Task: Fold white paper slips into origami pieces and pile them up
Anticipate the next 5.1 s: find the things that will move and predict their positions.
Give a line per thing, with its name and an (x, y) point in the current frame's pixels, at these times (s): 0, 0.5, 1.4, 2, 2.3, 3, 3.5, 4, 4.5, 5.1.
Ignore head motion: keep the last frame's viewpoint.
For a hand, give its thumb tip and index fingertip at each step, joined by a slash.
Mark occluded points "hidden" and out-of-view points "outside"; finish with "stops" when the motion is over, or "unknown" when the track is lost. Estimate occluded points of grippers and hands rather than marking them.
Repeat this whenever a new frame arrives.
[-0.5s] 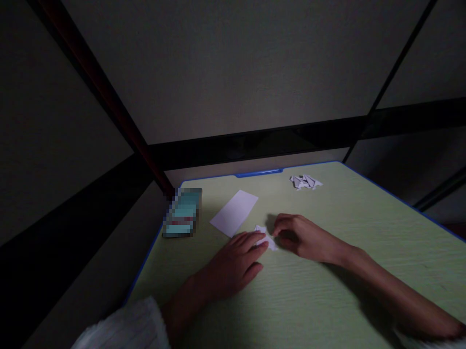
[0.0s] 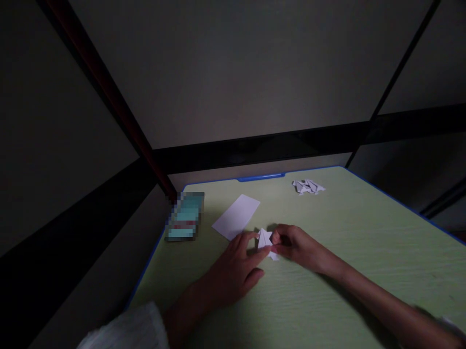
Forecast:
white folded origami piece: (266, 242) (256, 238) (250, 250) (258, 248) (258, 252) (257, 255) (257, 249) (254, 243) (253, 240) (256, 232)
left hand: (259, 273)/(272, 250) (255, 242)/(251, 260) (249, 240)/(245, 253) (257, 244)/(250, 261) (248, 237)/(244, 256) (249, 241)/(245, 256) (249, 236)/(244, 252) (245, 233)/(240, 249) (242, 231)/(242, 246) (242, 229)/(244, 236)
right hand: (270, 247)/(276, 248) (260, 243)/(269, 247) (251, 258)/(263, 268) (251, 257)/(253, 265) (251, 261)/(250, 269) (251, 257)/(260, 268) (252, 255)/(258, 258) (255, 247)/(264, 240) (257, 241)/(260, 236) (267, 230)/(266, 231)

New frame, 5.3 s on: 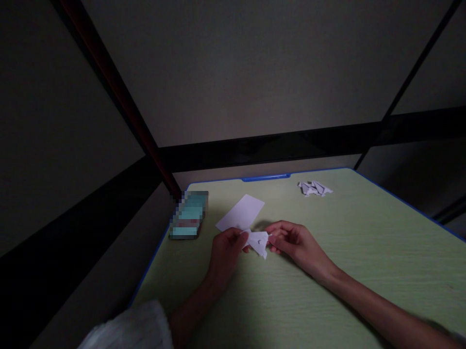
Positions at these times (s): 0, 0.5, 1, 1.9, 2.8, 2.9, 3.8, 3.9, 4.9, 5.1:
white folded origami piece: (257, 241) (256, 239) (256, 240) (308, 189) (335, 185) (334, 184) (332, 184) (333, 184) (266, 217) (254, 236)
left hand: (250, 232)/(248, 244) (249, 231)/(247, 243) (249, 232)/(247, 244) (240, 229)/(243, 231) (243, 230)/(246, 234) (244, 231)/(246, 235) (246, 233)/(248, 238) (246, 233)/(248, 238) (255, 234)/(257, 229) (252, 235)/(255, 239)
right hand: (266, 238)/(264, 233) (263, 254)/(262, 231) (264, 252)/(264, 232) (307, 196)/(316, 186) (333, 186)/(346, 185) (333, 185)/(346, 184) (332, 187)/(345, 186) (332, 188)/(345, 186) (272, 228)/(275, 210) (259, 251)/(260, 232)

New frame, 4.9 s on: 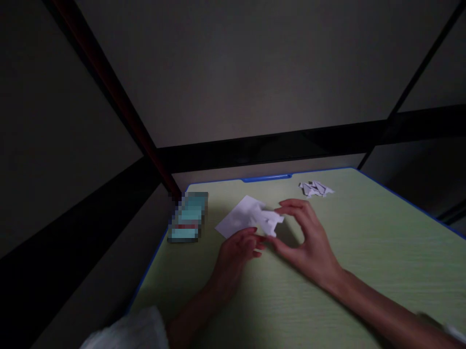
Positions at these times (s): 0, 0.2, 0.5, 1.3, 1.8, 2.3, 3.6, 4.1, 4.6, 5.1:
white folded origami piece: (267, 221) (255, 240) (248, 243) (248, 246) (255, 248) (255, 243) (250, 242) (251, 245) (251, 242) (252, 247)
left hand: (255, 239)/(258, 233) (252, 239)/(256, 244) (251, 241)/(252, 250) (247, 238)/(248, 255) (257, 243)/(258, 258) (260, 254)/(255, 240) (256, 247)/(244, 231) (256, 250)/(248, 234) (255, 248)/(243, 231) (252, 250)/(249, 237)
right hand: (273, 233)/(277, 214) (260, 256)/(261, 236) (261, 261)/(249, 250) (265, 259)/(262, 264) (255, 254)/(262, 244) (255, 253)/(268, 256) (256, 246)/(265, 253) (257, 247)/(267, 257) (257, 250)/(263, 258) (259, 245)/(262, 260)

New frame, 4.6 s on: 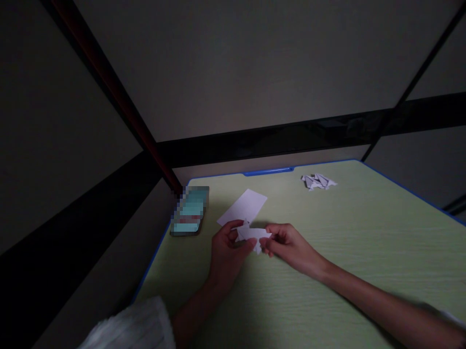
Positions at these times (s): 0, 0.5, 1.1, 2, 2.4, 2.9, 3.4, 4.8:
left hand: (257, 240)/(245, 223) (254, 242)/(251, 230) (255, 240)/(246, 225) (252, 235)/(243, 221) (254, 236)/(244, 220) (257, 240)/(250, 224) (258, 244)/(251, 238) (259, 239)/(251, 233)
right hand: (259, 242)/(265, 250) (261, 237)/(264, 251) (258, 245)/(269, 253) (257, 240)/(265, 249) (256, 240)/(266, 249) (261, 237)/(268, 242) (262, 235)/(265, 241) (261, 237)/(261, 241)

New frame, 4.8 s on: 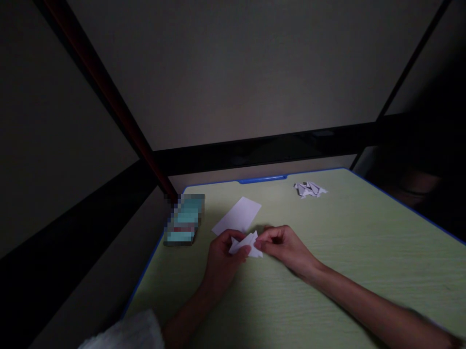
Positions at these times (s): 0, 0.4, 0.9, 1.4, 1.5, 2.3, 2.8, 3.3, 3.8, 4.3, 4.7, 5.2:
white folded origami piece: (247, 245) (277, 201) (297, 196) (314, 192) stops
white rectangular paper slip: (237, 217) (237, 217) (237, 217) (237, 217) (237, 217) (239, 220) (239, 221) (241, 223) (242, 227) (260, 231) (263, 229) (257, 250)
left hand: (252, 247)/(244, 241) (244, 237)/(235, 227) (243, 238)/(239, 230) (243, 240)/(240, 233) (242, 240)/(239, 234) (236, 240)/(222, 218) (233, 240)/(222, 218) (230, 240)/(227, 227) (225, 233)/(230, 230) (238, 234)/(239, 236) (234, 238)/(241, 240) (256, 254)/(251, 239)
right hand: (254, 245)/(254, 249) (286, 205)/(289, 206) unknown

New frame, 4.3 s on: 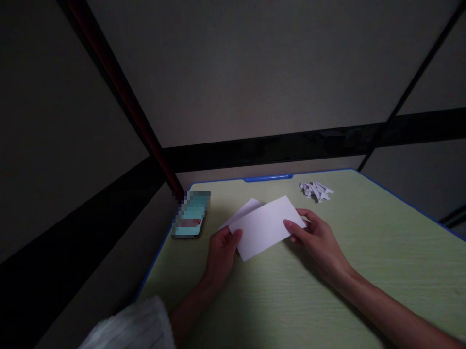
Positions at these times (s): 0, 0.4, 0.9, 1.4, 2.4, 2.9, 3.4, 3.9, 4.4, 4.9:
white rectangular paper slip: (267, 227) (269, 225) (263, 244) (254, 240) (252, 242) (251, 243) (252, 243) (254, 248) (256, 254) (255, 255)
left hand: (244, 229)/(245, 232) (241, 232)/(248, 234) (263, 248)/(257, 235) (257, 240)/(253, 236) (257, 241)/(251, 236) (256, 241)/(251, 237) (256, 240)/(251, 238) (259, 244)/(256, 241) (251, 236)/(250, 241) (249, 235)/(248, 243)
right hand: (285, 219)/(289, 216) (285, 220)/(288, 227) (270, 247)/(273, 250) (275, 231)/(267, 230) (271, 245)/(266, 229) (270, 245)/(265, 230) (270, 244)/(264, 231) (268, 241)/(264, 236) (267, 243)/(263, 240) (265, 242)/(262, 240)

